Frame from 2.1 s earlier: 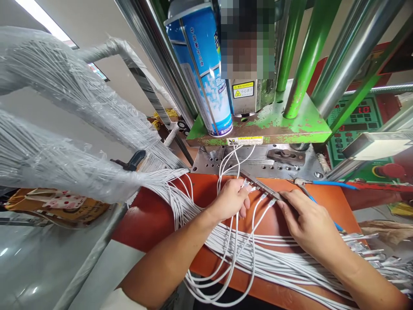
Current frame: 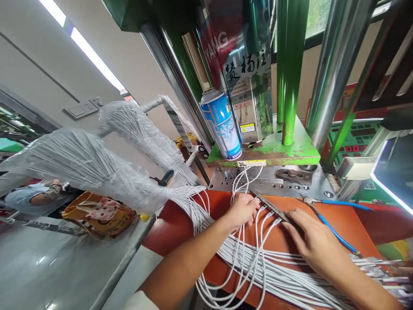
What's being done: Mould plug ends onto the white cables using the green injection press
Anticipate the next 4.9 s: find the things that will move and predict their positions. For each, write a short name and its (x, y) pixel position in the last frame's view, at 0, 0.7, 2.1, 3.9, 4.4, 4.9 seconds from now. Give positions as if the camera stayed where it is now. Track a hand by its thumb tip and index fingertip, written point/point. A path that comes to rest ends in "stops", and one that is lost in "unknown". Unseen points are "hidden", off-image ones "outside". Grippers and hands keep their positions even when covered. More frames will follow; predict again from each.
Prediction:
bunch of four white cables: (240, 179) (239, 181) (246, 176) (251, 246) (262, 262) (195, 184)
bunch of four white cables: (253, 231) (261, 236) stops
left hand: (258, 196)/(256, 207) (245, 181)/(241, 176) (257, 165)/(259, 171) (256, 241)/(264, 242) (261, 253)/(270, 252) (197, 181)/(192, 175)
right hand: (285, 222)/(284, 221) (285, 221)/(283, 218) (261, 147)/(264, 143) unknown

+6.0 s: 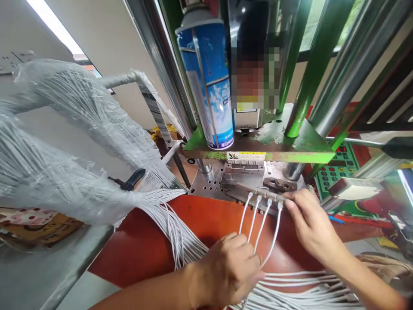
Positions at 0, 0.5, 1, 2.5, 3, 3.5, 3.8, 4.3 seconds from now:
bunch of four white cables: (253, 241) (244, 193) (247, 190) (247, 205) (247, 205) (247, 205) (247, 205) (241, 209)
left hand: (265, 279)/(253, 271) (256, 187)/(248, 193) (243, 179)/(247, 170) (162, 278)/(176, 257) (157, 278)/(176, 258) (165, 303)/(179, 296) (213, 298)/outside (252, 231)/(249, 229)

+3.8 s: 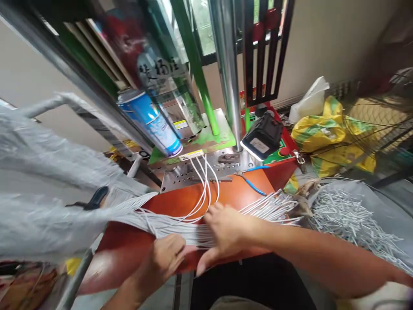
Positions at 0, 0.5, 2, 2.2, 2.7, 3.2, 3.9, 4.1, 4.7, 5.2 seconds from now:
metal plug holder bar: (216, 180) (216, 180) (216, 180) (216, 180) (219, 178) (233, 190) stops
bunch of four white cables: (206, 185) (203, 184) (203, 177) stops
bunch of four white cables: hidden hidden (232, 246) (227, 240) (208, 215) (220, 223) (217, 224) (216, 223) (210, 224) (215, 223)
left hand: (189, 246)/(180, 258) (214, 196)/(213, 197) (249, 236)/(247, 250) (237, 219)/(239, 232) (223, 187)/(227, 197) (239, 200)/(233, 208) (234, 191)/(232, 201) (231, 191)/(228, 199) (226, 190)/(225, 196) (229, 192)/(228, 199)
right hand: (198, 276)/(208, 226) (202, 229)/(202, 234) (259, 211)/(274, 220) (250, 205)/(258, 215) (226, 179)/(222, 179) (245, 198)/(244, 200) (246, 196)/(245, 200) (246, 195)/(243, 197) (245, 196)/(243, 196) (243, 201)/(243, 202)

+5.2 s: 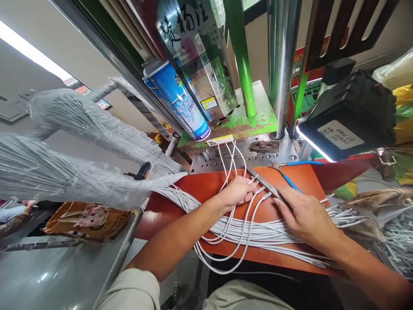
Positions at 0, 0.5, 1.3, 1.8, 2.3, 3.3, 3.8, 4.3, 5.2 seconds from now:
metal plug holder bar: (266, 184) (264, 184) (263, 186) (259, 186) (255, 189) (258, 195) stops
bunch of four white cables: (231, 162) (231, 162) (231, 162) (231, 162) (231, 162) (225, 164) (225, 162) (219, 157) (212, 205)
bunch of four white cables: (239, 215) (244, 215) (243, 214) (249, 216) (243, 232) (248, 221) stops
left hand: (258, 186)/(257, 194) (247, 177)/(247, 184) (249, 185)/(244, 194) (265, 204)/(261, 207) (263, 198)/(251, 208) (229, 143)/(234, 152) (228, 143)/(235, 153) (219, 133)/(227, 141) (216, 195)/(234, 209)
right hand: (276, 201)/(275, 201) (278, 197)/(274, 194) (274, 202)/(271, 200) (274, 202)/(272, 202) (271, 204)/(273, 205) (261, 177)/(254, 164) unknown

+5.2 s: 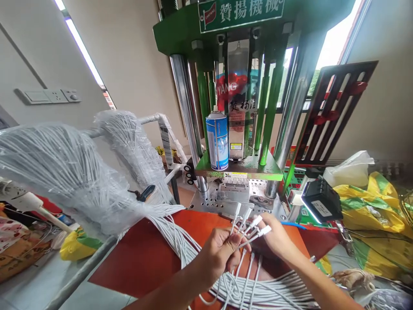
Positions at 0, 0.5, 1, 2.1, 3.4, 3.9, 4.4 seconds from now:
bunch of four white cables: (236, 241) (180, 198) hidden hidden hidden hidden hidden
bunch of four white cables: (250, 277) (250, 277) (246, 287) (238, 211) (238, 216) stops
left hand: (242, 231)/(248, 250) (184, 186)/(192, 195) (253, 298)/(252, 257) (237, 194)/(239, 187) (165, 287)/(176, 262) (153, 284)/(174, 257) (167, 294)/(182, 266)

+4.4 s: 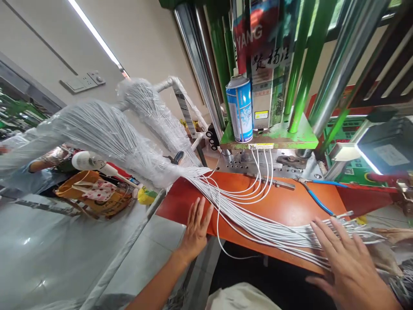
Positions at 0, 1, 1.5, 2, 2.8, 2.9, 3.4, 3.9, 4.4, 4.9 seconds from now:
bunch of four white cables: (261, 177) (222, 168) (242, 171) stops
bunch of four white cables: hidden hidden hidden (267, 244) (255, 205) (255, 207) (252, 208) (252, 207) (249, 208) (252, 205)
left hand: (206, 225)/(214, 209) (231, 175)/(229, 174) unknown

